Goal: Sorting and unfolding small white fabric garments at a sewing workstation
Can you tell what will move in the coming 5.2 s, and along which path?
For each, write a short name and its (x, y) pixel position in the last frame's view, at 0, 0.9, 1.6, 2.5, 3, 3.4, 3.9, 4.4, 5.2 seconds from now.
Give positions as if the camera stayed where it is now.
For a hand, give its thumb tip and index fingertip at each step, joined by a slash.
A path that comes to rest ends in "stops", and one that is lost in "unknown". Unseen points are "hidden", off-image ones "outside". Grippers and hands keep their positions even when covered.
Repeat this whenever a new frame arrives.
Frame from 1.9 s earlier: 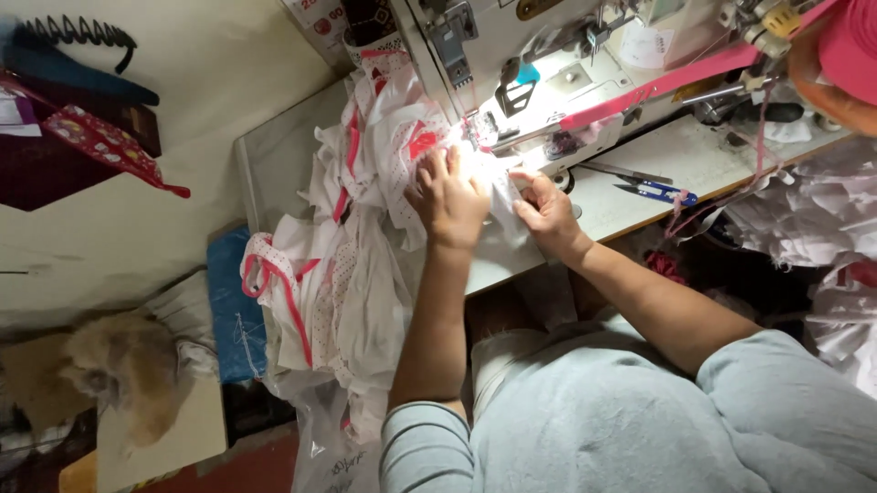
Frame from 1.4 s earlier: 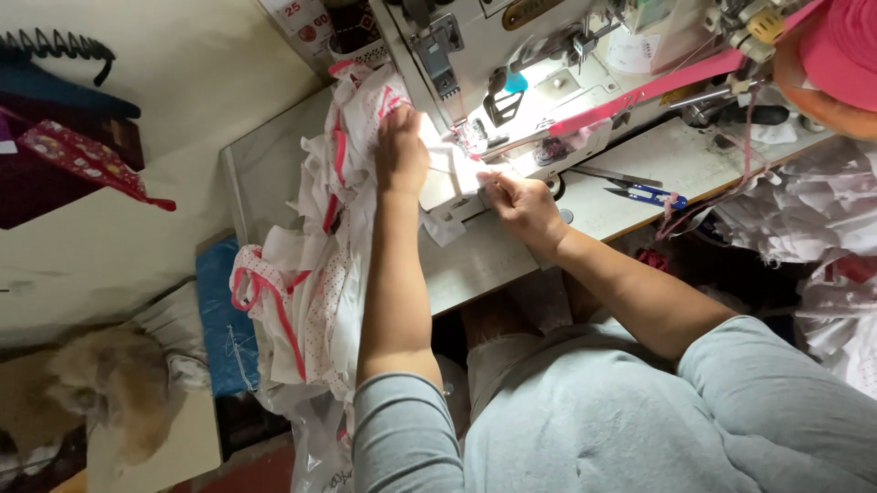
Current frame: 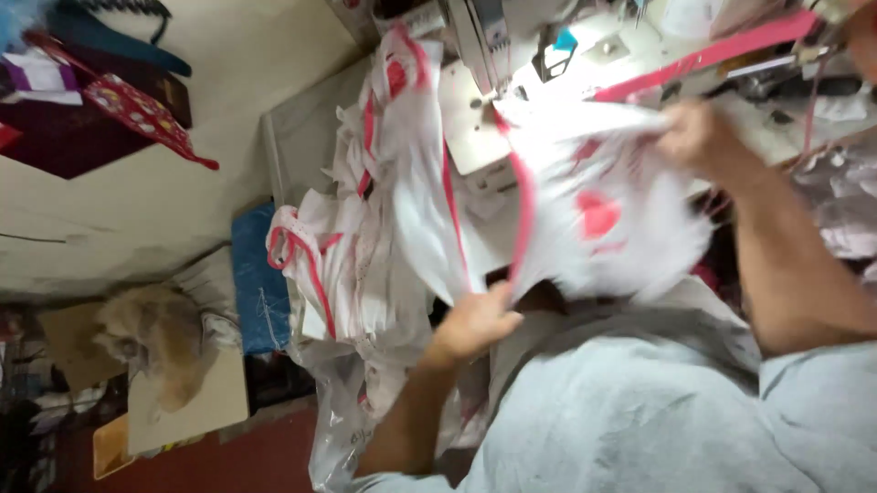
white Hello Kitty top with pink trim: (562, 199) (468, 214) (484, 202) (509, 194) (499, 200) (493, 179) (461, 137) (458, 138) (389, 140)
left hand: (509, 311)/(504, 296) (510, 175)/(526, 147) (506, 175)/(509, 148) (511, 169)/(497, 148) (468, 125)/(467, 100) (513, 250)/(515, 226) (469, 162)/(473, 147) (469, 220)/(465, 228) (355, 281)/(353, 275)
right hand: (635, 168)/(626, 159) (500, 224)/(501, 223) (513, 198)/(499, 135) (568, 193)/(563, 196) (550, 218)/(547, 224) (543, 202)/(536, 204) (527, 148)/(518, 144) (559, 215)/(545, 200) (524, 229)/(509, 219)

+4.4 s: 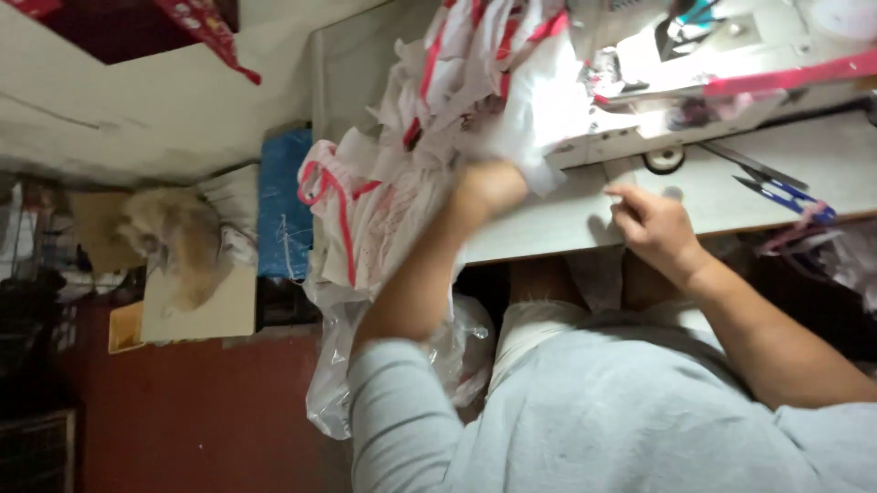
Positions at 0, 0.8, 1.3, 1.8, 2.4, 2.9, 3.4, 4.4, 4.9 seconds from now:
white Hello Kitty top with pink trim: (528, 96) (467, 82) stops
white Hello Kitty top with pink trim: (391, 226) (413, 234) (373, 298) (464, 226) (483, 254) (530, 206) (546, 192) (563, 130) (580, 153)
left hand: (514, 188)/(507, 196) (387, 231)/(386, 224) (289, 260)/(276, 247) (487, 272)/(506, 285) (428, 274)/(439, 263) (551, 133)/(571, 103) (597, 133)/(592, 103) (519, 93)/(500, 62) (574, 225)/(603, 215)
right hand: (619, 205)/(608, 186) (576, 213)/(563, 198) (465, 250)/(443, 234) (537, 186)/(521, 169) (582, 236)/(565, 220) (592, 207)/(585, 208) (630, 209)/(620, 210) (602, 189)/(600, 193) (603, 170)/(609, 138)

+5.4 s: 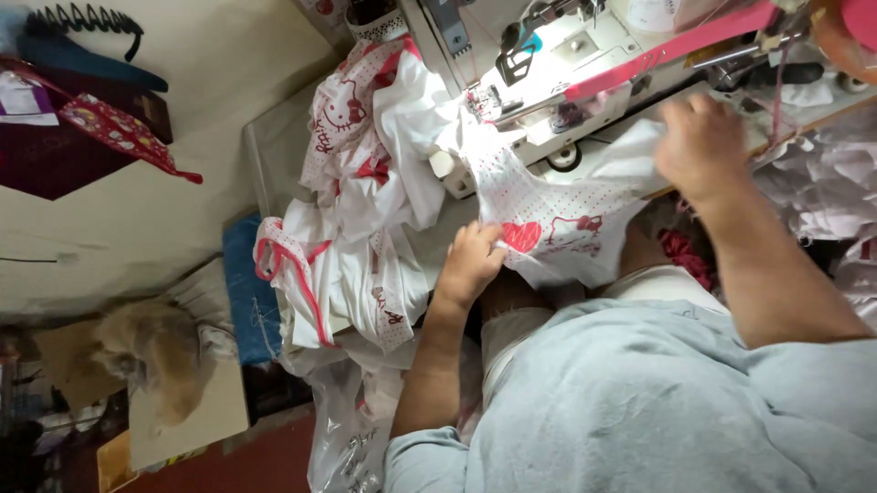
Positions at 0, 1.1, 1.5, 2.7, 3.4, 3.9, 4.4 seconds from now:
white Hello Kitty top with pink trim: (528, 212) (470, 197) (438, 144) (481, 222) (436, 249) (436, 228) (465, 225)
left hand: (501, 249)/(506, 236) (424, 143)/(435, 145) (477, 159)/(462, 138) (480, 243)/(484, 231) (514, 309)/(505, 285) (460, 224)/(461, 213) (470, 175)/(462, 151)
right hand: (662, 145)/(656, 139) (522, 180)/(519, 188) (514, 175)/(506, 170) (512, 195)/(496, 196) (450, 208)/(429, 209) (487, 239)/(491, 238) (510, 219)/(516, 222)

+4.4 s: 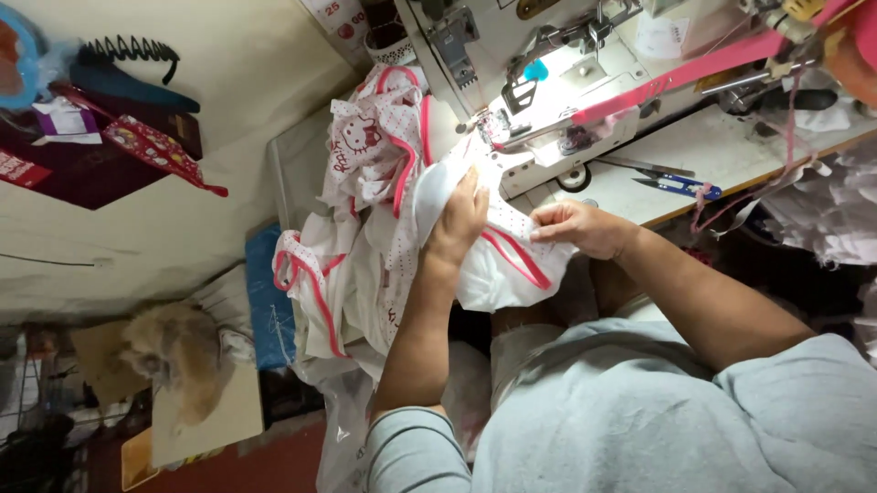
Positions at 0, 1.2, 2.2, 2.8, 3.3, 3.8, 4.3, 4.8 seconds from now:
white Hello Kitty top with pink trim: (480, 240) (496, 218) (475, 198) (472, 196) (455, 185) (426, 156) (370, 147) (378, 158)
left hand: (485, 190)/(478, 167) (509, 213)/(503, 178) (458, 149)/(454, 127) (467, 266)/(471, 265) (422, 205)/(437, 201) (422, 165)/(421, 161) (353, 176)/(349, 165) (361, 269)/(363, 271)
right hand: (524, 235)/(530, 238) (557, 208)/(562, 210) (525, 212)/(526, 217) (536, 202)/(533, 179) (532, 182)/(515, 170) (524, 175)/(516, 163) (539, 239)/(517, 212) (468, 255)/(451, 230)

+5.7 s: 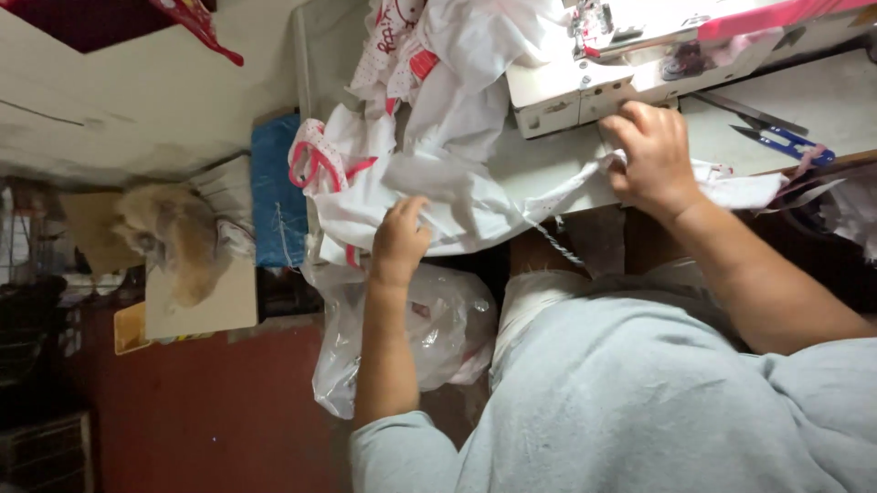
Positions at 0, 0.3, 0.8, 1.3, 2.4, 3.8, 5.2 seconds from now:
white Hello Kitty top with red heart: (486, 208) (499, 214) (482, 209) (567, 147) (575, 140) (586, 139) (600, 151)
left hand: (418, 227)/(428, 205) (474, 166)/(484, 153) (406, 122)/(410, 121) (555, 64)/(553, 53) (532, 184)/(527, 153) (562, 246)/(560, 233) (558, 224)/(570, 218)
right hand: (613, 164)/(602, 124) (551, 214)/(541, 188) (543, 208)/(526, 189) (590, 180)/(580, 172) (618, 169)/(612, 172) (604, 133)/(606, 129) (620, 153)/(614, 165)

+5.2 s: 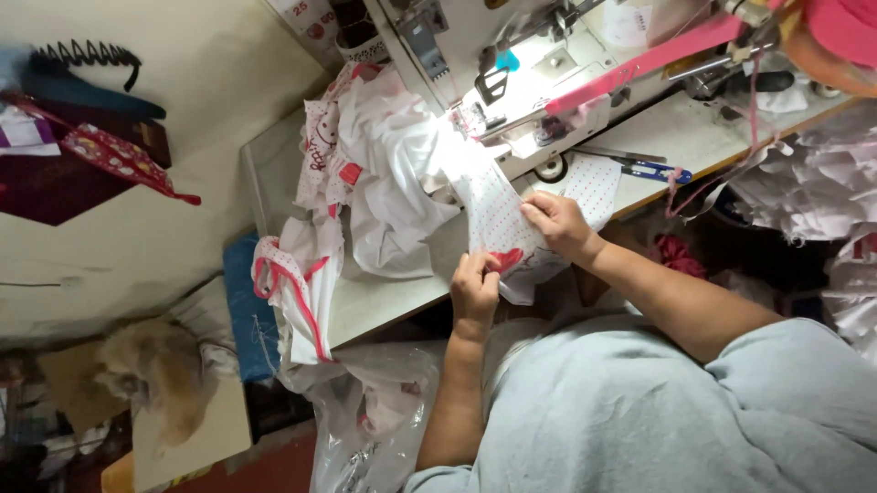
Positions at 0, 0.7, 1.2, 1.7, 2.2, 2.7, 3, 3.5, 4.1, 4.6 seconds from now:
white Hello Kitty top with red heart: (486, 212) (465, 210) (427, 170) (395, 169) (448, 243) (508, 206) (375, 241) (433, 238) (470, 231) (470, 211)
left hand: (491, 275)/(498, 267) (421, 179)/(422, 185) (470, 173)/(453, 154) (425, 135)/(420, 115) (457, 243)/(460, 240) (485, 313)/(485, 308) (465, 269)/(472, 272) (446, 197)/(446, 185) (477, 173)/(465, 151) (462, 175)/(450, 150)
right hand: (521, 205)/(520, 215) (517, 195)/(518, 205) (502, 182)/(497, 180) (491, 176)/(478, 165) (492, 196)/(471, 197) (602, 161)/(620, 167) (409, 220)/(399, 214) (466, 242)/(462, 241) (544, 195)/(544, 204) (524, 197)/(524, 202)

